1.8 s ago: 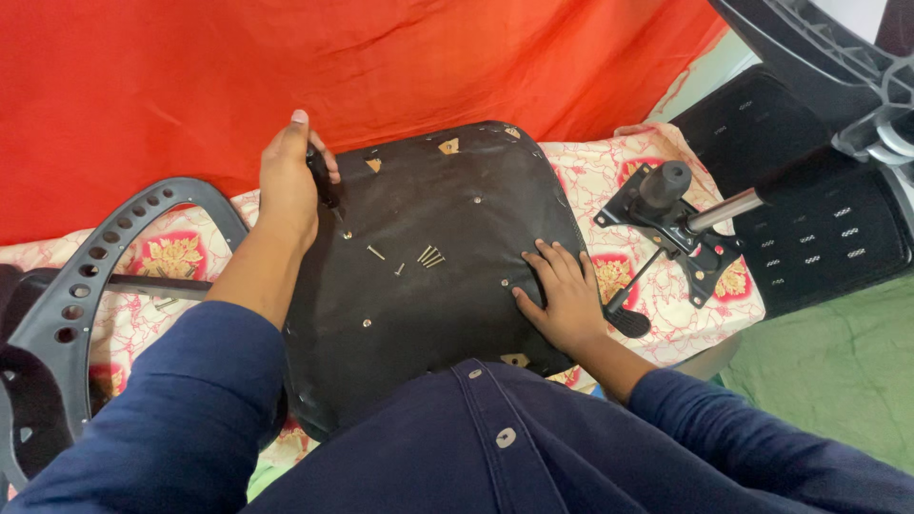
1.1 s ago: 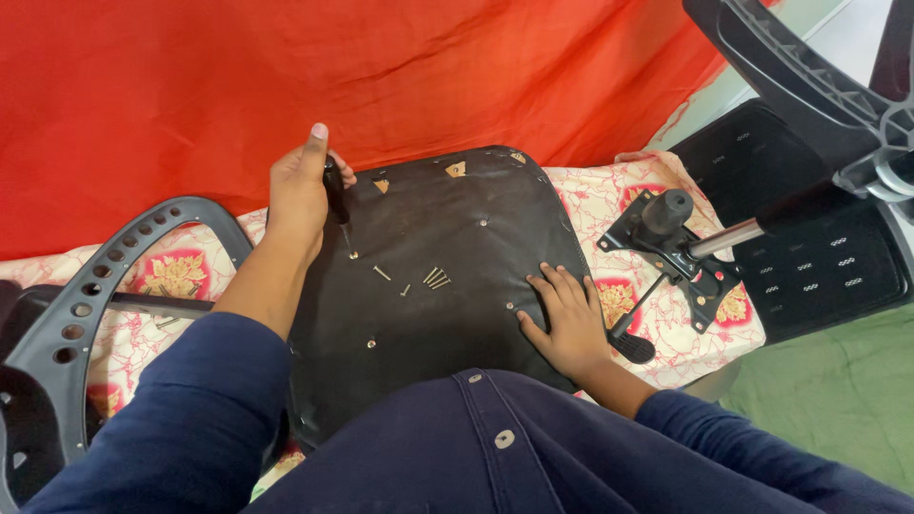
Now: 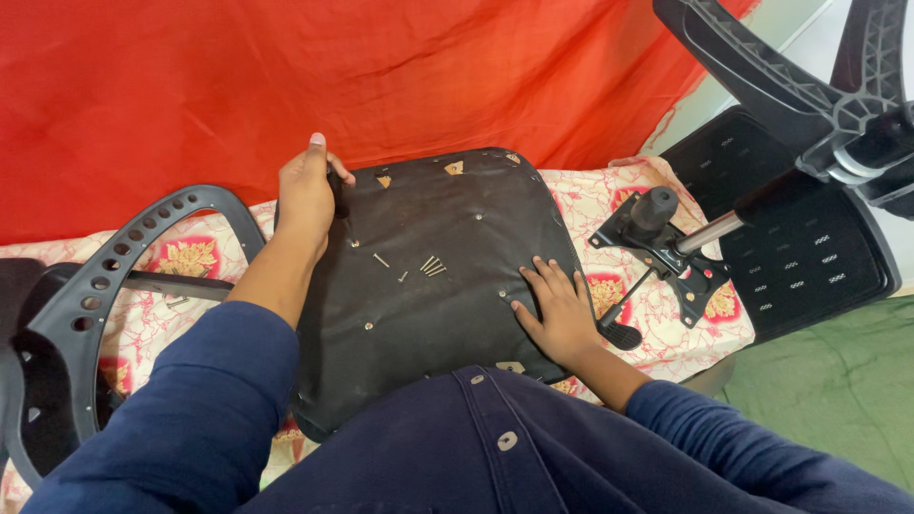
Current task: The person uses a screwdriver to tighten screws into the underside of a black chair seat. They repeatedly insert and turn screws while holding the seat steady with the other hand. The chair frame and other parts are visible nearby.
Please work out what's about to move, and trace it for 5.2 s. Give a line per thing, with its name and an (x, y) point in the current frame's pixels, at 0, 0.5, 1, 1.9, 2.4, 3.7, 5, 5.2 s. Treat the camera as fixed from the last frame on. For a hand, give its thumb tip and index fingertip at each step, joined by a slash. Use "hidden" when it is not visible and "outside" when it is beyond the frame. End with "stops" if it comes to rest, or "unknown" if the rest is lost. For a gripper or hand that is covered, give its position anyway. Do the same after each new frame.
small metal screw: (354, 244) (360, 242) (377, 235) (376, 235) (365, 239) (338, 246) stops
left hand: (317, 134)/(341, 175) (341, 141)/(328, 172) (348, 148)/(338, 155) (331, 151)/(339, 158) (341, 137)/(349, 184) (324, 137)/(322, 171) (333, 298)/(337, 325) (335, 298)/(338, 326)
right hand: (517, 307)/(525, 268) (520, 306)/(529, 267) (530, 302)/(538, 263) (535, 304)/(539, 267) (529, 305)/(535, 267) (397, 240)/(396, 182) (322, 177)/(338, 147) (324, 183)/(330, 154)

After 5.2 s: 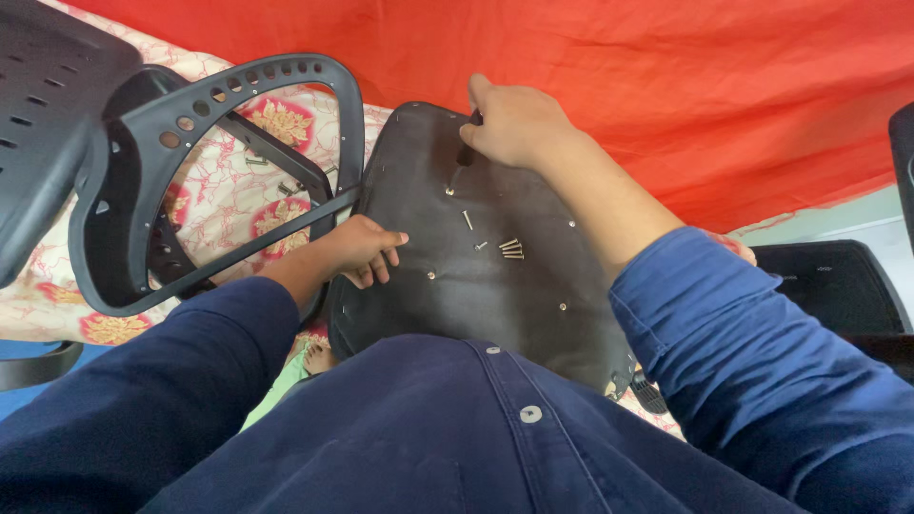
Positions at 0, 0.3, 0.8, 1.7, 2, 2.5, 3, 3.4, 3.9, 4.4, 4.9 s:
right hand: (469, 131)/(486, 108) (474, 122)/(504, 121) (463, 141)/(494, 129) (462, 136)/(487, 118) (456, 150)/(461, 120) (443, 109)/(441, 118) (460, 95)/(455, 99) (485, 88)/(469, 103) (482, 94)/(470, 108) (457, 139)/(469, 112) (453, 136)/(476, 127)

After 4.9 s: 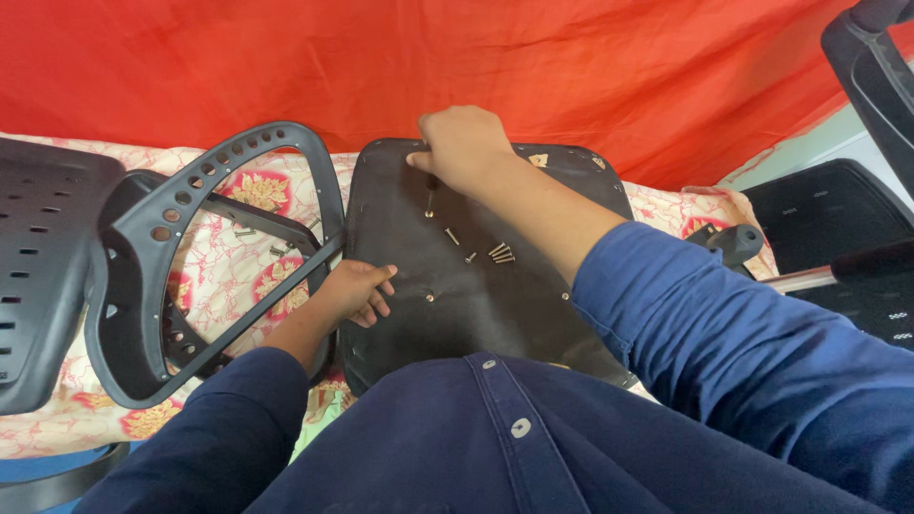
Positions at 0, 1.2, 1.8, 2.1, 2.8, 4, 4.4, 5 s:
black-handled screwdriver: (433, 178) (432, 183) (443, 185) (448, 180) (460, 183) (471, 172) stops
small metal screw: (428, 214) (432, 216) (440, 218) (446, 223) (463, 220) (464, 213) stops
left hand: (393, 268)/(387, 292) (395, 273)/(390, 295) (400, 273)/(394, 294) (405, 276)/(400, 295) (417, 281)/(411, 296) (434, 290)/(420, 303) stops
right hand: (414, 163)/(434, 148) (413, 152)/(442, 152) (424, 153)/(453, 149) (434, 163)/(455, 141) (430, 148)/(459, 143) (458, 146)/(474, 143) (457, 145)/(465, 138) (456, 158)/(461, 141)

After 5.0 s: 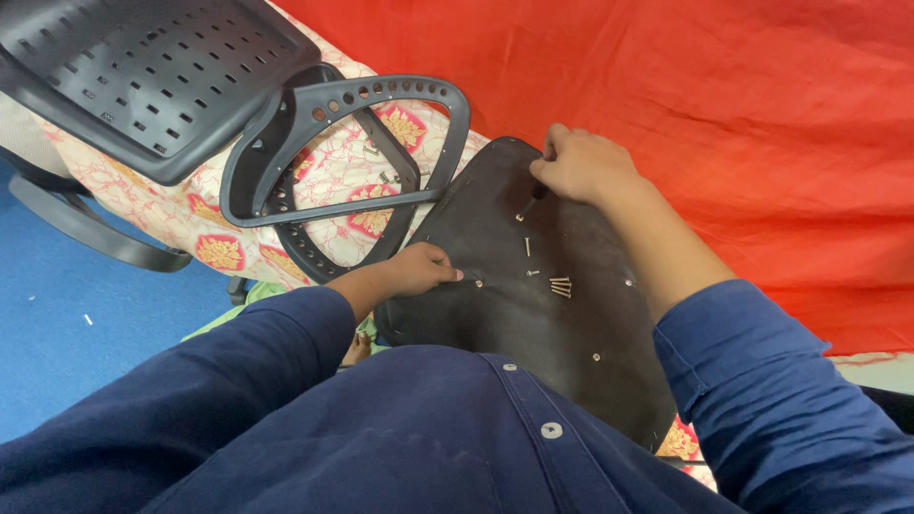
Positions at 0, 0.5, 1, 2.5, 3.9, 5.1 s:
right hand: (540, 169)/(551, 159) (549, 156)/(562, 160) (553, 159)/(567, 152) (553, 180)/(555, 173) (552, 191)/(560, 158) (533, 160)/(525, 140)

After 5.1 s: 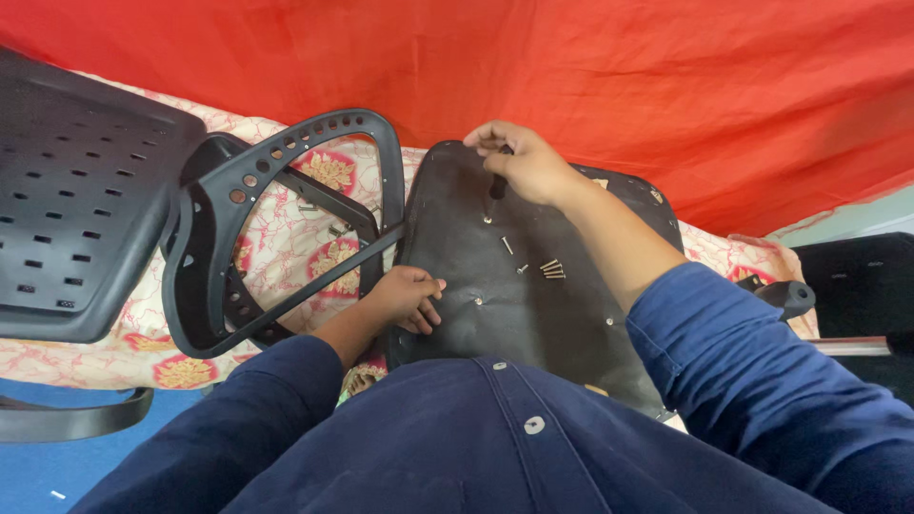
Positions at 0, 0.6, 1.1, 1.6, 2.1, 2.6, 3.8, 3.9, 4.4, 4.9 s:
black-handled screwdriver: (498, 181) (497, 176) (496, 181) (497, 181) (503, 174) (507, 181) (524, 171) (525, 167) (509, 177) (516, 181)
small metal screw: (487, 220) (485, 219) (485, 217) (484, 219) (485, 219) (484, 220) hidden hidden (491, 219) (505, 227)
left hand: (443, 284)/(436, 298) (440, 285)/(434, 299) (441, 282)/(435, 297) (440, 283)/(435, 300) (440, 283)/(435, 301) (438, 282)/(432, 299) (531, 132)/(526, 134) (530, 116)/(521, 132) (540, 128)/(521, 165) (545, 122)/(527, 164)
right hand: (487, 163)/(472, 145) (503, 130)/(480, 147) (495, 132)/(500, 146) (502, 136)/(508, 145) (519, 129)/(498, 136) (518, 127)/(516, 140) (529, 130)/(523, 151) (550, 127)/(514, 143) (604, 268)/(602, 265) (622, 337)/(651, 310)

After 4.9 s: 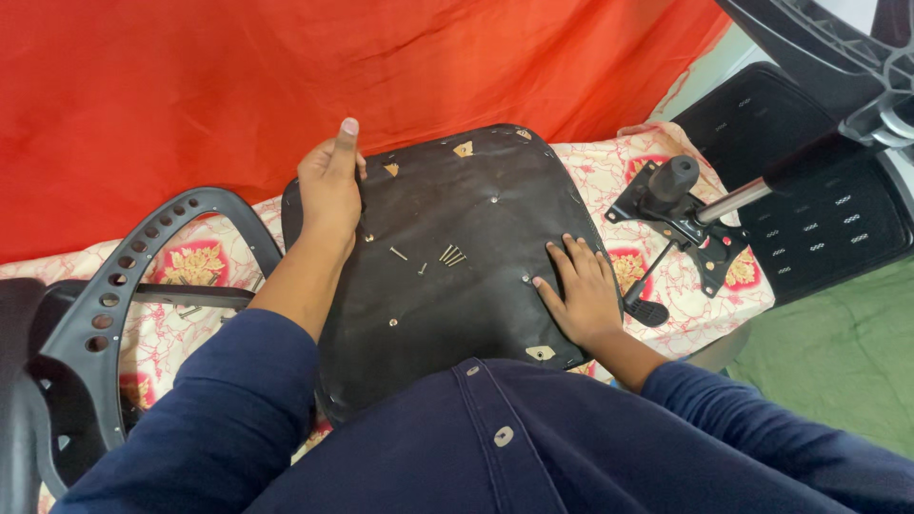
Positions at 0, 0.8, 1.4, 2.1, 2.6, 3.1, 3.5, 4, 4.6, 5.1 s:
left hand: (350, 122)/(358, 168) (338, 113)/(360, 156) (342, 110)/(346, 147) (354, 107)/(344, 145) (355, 105)/(353, 139) (354, 97)/(369, 142) (353, 104)/(367, 136) (334, 117)/(360, 166) (345, 127)/(352, 160) (323, 127)/(352, 173)

